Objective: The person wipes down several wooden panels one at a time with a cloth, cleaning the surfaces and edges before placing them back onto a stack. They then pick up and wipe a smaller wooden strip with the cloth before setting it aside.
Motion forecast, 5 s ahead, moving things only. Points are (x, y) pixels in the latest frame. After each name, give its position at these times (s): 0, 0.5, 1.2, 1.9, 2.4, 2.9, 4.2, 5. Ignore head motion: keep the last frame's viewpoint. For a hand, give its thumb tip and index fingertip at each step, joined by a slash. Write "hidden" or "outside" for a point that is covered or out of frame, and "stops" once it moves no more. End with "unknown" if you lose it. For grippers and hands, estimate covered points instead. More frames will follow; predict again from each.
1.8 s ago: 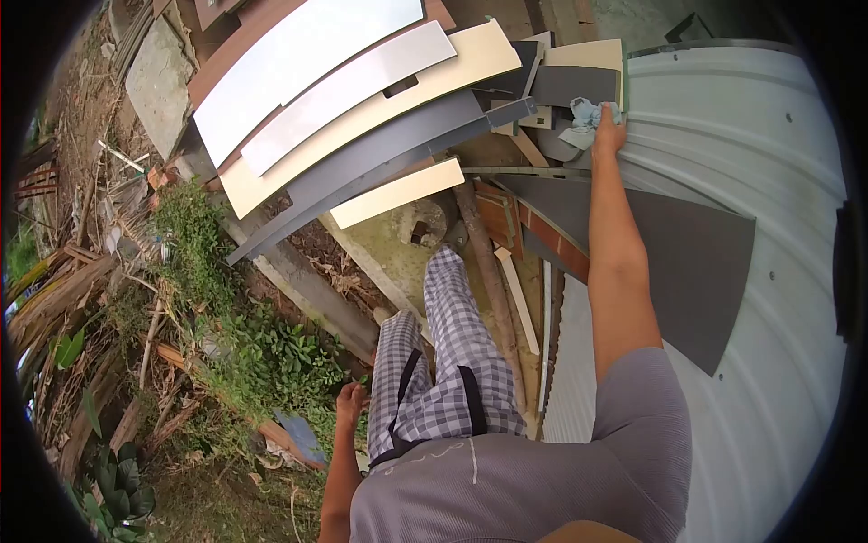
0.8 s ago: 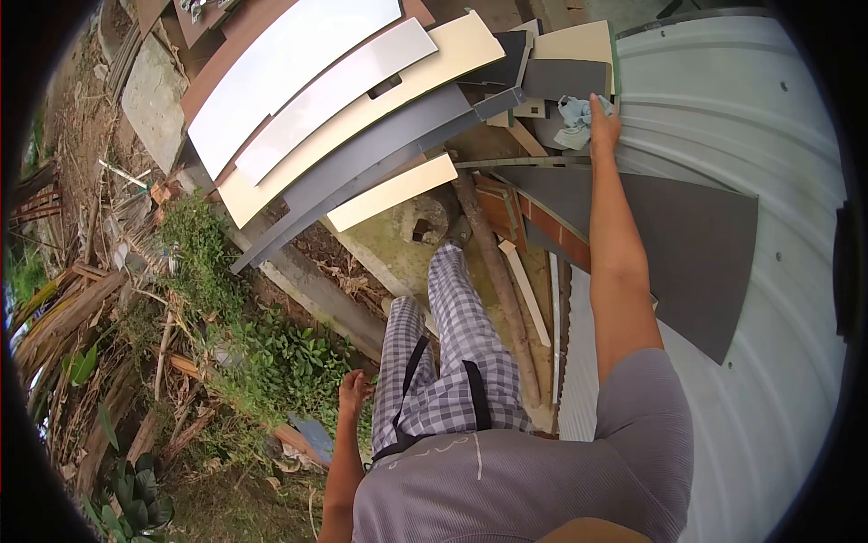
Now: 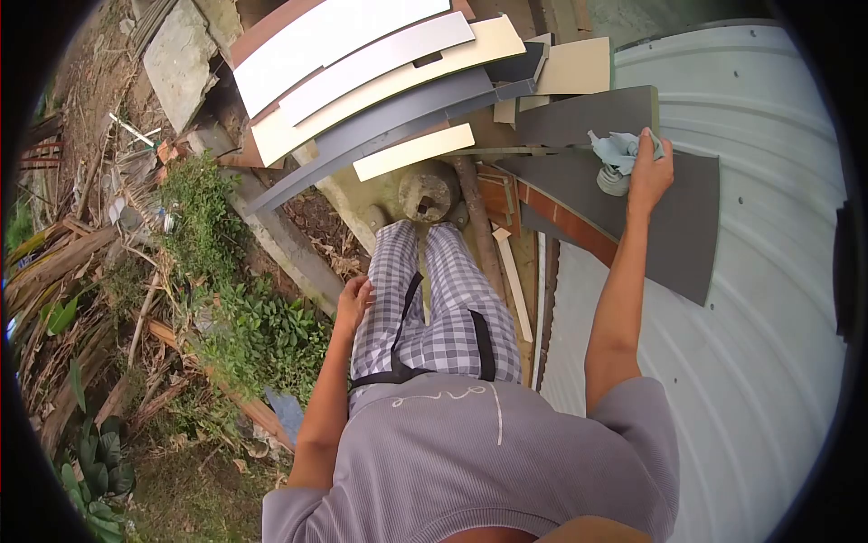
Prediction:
light blue cloth: (617, 157) (691, 397) (110, 200) (423, 225) (85, 207) (360, 77) (319, 119) (320, 101)
long gray wooden panel: (590, 118) (493, 282) (174, 169) (151, 131) (185, 184) (169, 117) (165, 213) (172, 217)
right hand: (648, 131)/(647, 140) (821, 353)/(827, 281) (51, 167)/(63, 115) (435, 163)/(438, 155) (55, 250)/(61, 162) (347, 86)/(373, 73) (306, 113)/(318, 90) (318, 95)/(359, 71)

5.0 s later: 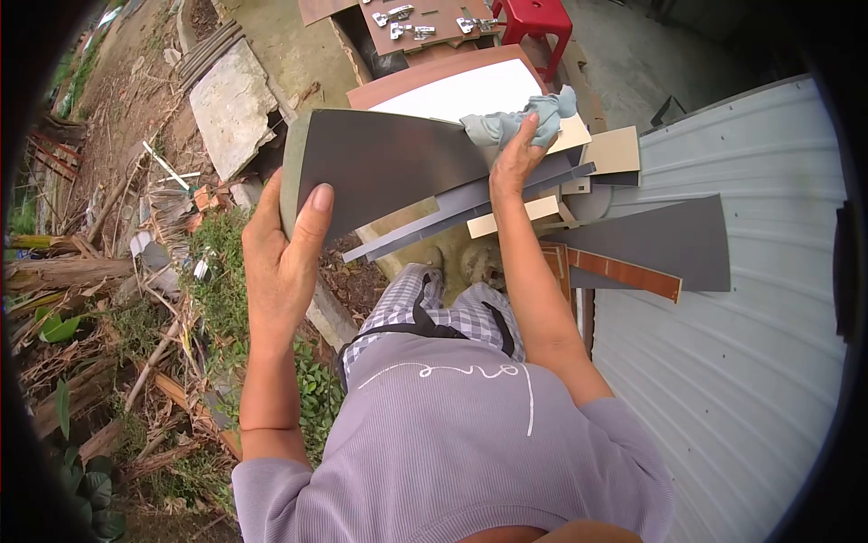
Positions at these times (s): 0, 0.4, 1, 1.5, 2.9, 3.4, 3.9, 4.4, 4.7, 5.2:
light blue cloth: (518, 124) (474, 149) (449, 152) (374, 189) (436, 168) (443, 153) (437, 223) (423, 209) (397, 218) (451, 144)
long gray wooden panel: (393, 163) (376, 162) (386, 177) (416, 179) (390, 186) (383, 181) (372, 227) (361, 224) stops
left hand: (324, 184)/(311, 165) (297, 172)/(283, 158) (315, 202)/(299, 185) (319, 217)/(300, 193) (318, 247)/(304, 210) (303, 238)/(288, 203) (219, 267)/(275, 242) (262, 285)/(268, 269) (280, 279)/(282, 259) (278, 280)/(278, 274)
right hand: (535, 115)/(542, 112) (455, 173)/(471, 150) (442, 137)/(467, 118) (364, 210)/(376, 143) (430, 187)/(430, 147) (464, 166)/(438, 125) (449, 220)/(437, 211) (440, 208)/(425, 198) (402, 225)/(384, 191) (447, 147)/(446, 132)

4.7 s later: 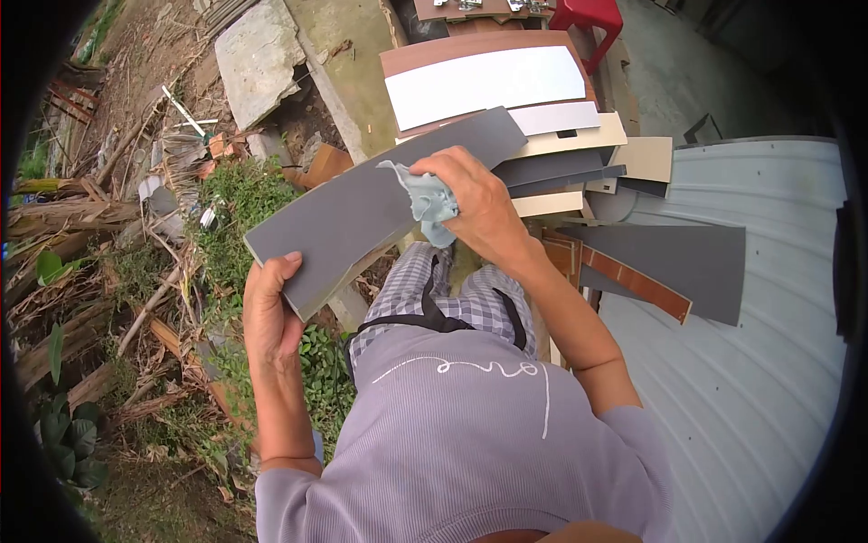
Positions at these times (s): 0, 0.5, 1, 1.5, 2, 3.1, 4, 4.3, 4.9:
light blue cloth: (429, 201) (488, 123) (367, 145) (497, 113) (506, 179) (464, 217) (579, 323) (575, 333) (610, 329)
long gray wooden panel: (387, 201) (386, 207) (389, 231) (408, 216) (413, 215) (440, 154) (493, 91) (500, 93) (489, 86)
left hand: (290, 255)/(294, 230) (287, 253)/(287, 244) (315, 262)/(304, 225) (322, 260)/(305, 226) (319, 268)/(302, 238) (306, 206)/(313, 193) (388, 88)/(388, 95) (390, 95)/(382, 108) (456, 182)/(449, 181)
right hand: (432, 208)/(420, 169) (483, 126)/(485, 110) (357, 154)/(331, 112) (493, 108)/(495, 95) (506, 161)/(505, 165) (461, 208)/(445, 209) (583, 313)/(580, 304) (583, 326)/(575, 316) (618, 331)/(612, 317)

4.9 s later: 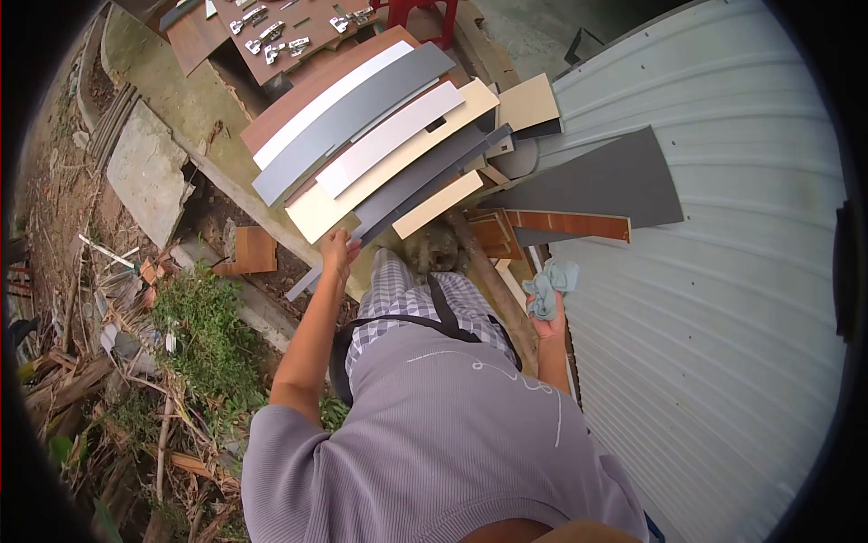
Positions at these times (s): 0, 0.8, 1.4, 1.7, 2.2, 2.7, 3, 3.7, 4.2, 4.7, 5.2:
light blue cloth: (549, 288) (558, 260) (542, 176) (555, 141) (555, 128) (551, 131) (550, 131) (504, 189) (511, 184) (518, 179) (526, 173)
wide dark notched panel: hidden (484, 113) (484, 113) (484, 113) (484, 113) (484, 113) (484, 113) (484, 113) (492, 119) (500, 128) (511, 139)
left hand: (344, 228)/(341, 228) (547, 255)/(543, 251) (421, 281)/(412, 282) (422, 279)/(415, 281) (426, 274)/(418, 277) (425, 274)/(415, 279) (428, 274)/(419, 277) (420, 280)/(413, 279) (422, 274)/(413, 272) (418, 279)/(405, 280) (423, 275)/(416, 272)
right hand: (558, 286)/(547, 276) (557, 248)/(550, 244) (548, 156)/(543, 166) (564, 121)/(571, 128) (559, 113)/(568, 115) (555, 114)/(564, 114) (554, 115)/(562, 115) (513, 175)/(514, 180) (503, 143)/(507, 146) (492, 132)/(497, 133) (531, 157)/(534, 164)

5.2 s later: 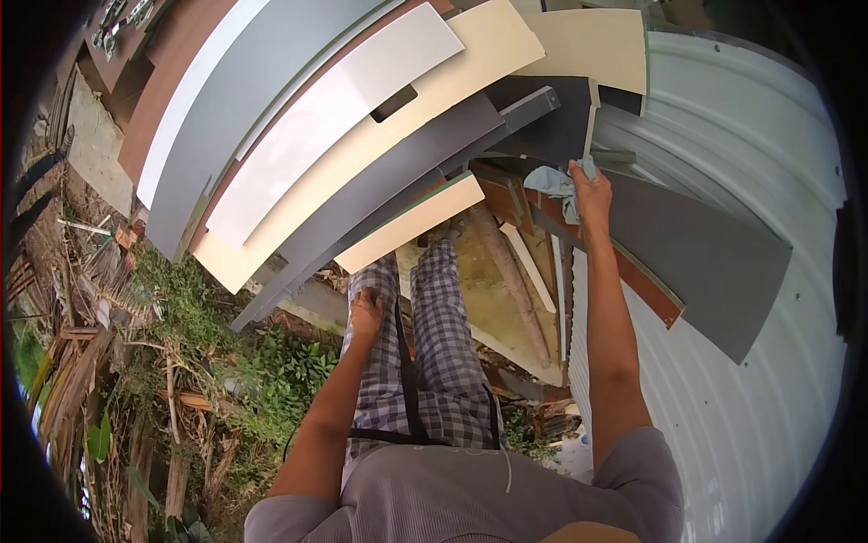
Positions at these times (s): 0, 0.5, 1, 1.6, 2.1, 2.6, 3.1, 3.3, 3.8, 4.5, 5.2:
light blue cloth: (556, 186) (579, 382) (493, 478) (297, 482) (371, 458) (601, 336) (600, 287) (622, 304) (531, 339) (486, 455) (472, 538)
wide dark notched panel: (542, 119) (538, 312) (433, 463) (339, 485) (350, 458) (348, 473) (358, 497) (367, 503) (314, 472) (395, 398) (405, 477)
left hand: (381, 298)/(373, 291) (484, 385)/(468, 334) (465, 467)/(471, 443) (276, 486)/(289, 461) (279, 471)/(298, 442) (279, 491)/(293, 465) (294, 515)/(302, 485) (300, 521)/(307, 492) (255, 502)/(263, 478) (292, 461)/(315, 426) outside/(356, 519)
right hand: (573, 163)/(576, 169) (601, 367)/(612, 357) (510, 483)/(489, 480) (319, 480)/(286, 490) (408, 472)/(388, 474) (609, 357)/(631, 337) (604, 291)/(620, 271) (632, 322)/(618, 279) (545, 343)/(537, 323) (468, 451)/(461, 415) (437, 541)/(451, 506)

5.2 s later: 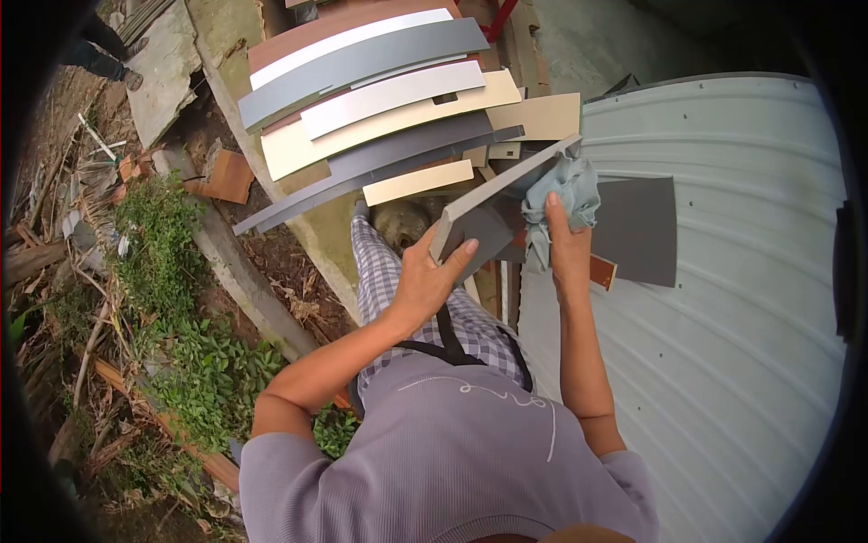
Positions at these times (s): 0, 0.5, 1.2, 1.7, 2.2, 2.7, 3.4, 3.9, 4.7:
light blue cloth: (563, 197) (580, 194) (571, 227) (517, 294) (493, 264) (494, 263) (502, 210) (469, 233) (480, 328)
wide dark notched panel: (499, 210) (477, 228) (451, 229) (403, 107) (398, 66) (400, 74) (384, 84) stops
left hand: (475, 243)/(468, 224) (423, 236)/(435, 228) (387, 223)/(404, 222) (310, 93)/(336, 98) (323, 59)/(342, 65) (326, 72)/(316, 91) (497, 188)/(494, 214) (458, 211)/(471, 242) (378, 191)/(379, 193)
right hand: (545, 201)/(542, 194) (581, 187)/(588, 193) (565, 228)/(574, 230) (515, 290)/(525, 297) (497, 264)/(501, 280) (493, 258)/(496, 275) (495, 199)/(490, 209) (469, 239)/(476, 229) (481, 329)/(486, 325)

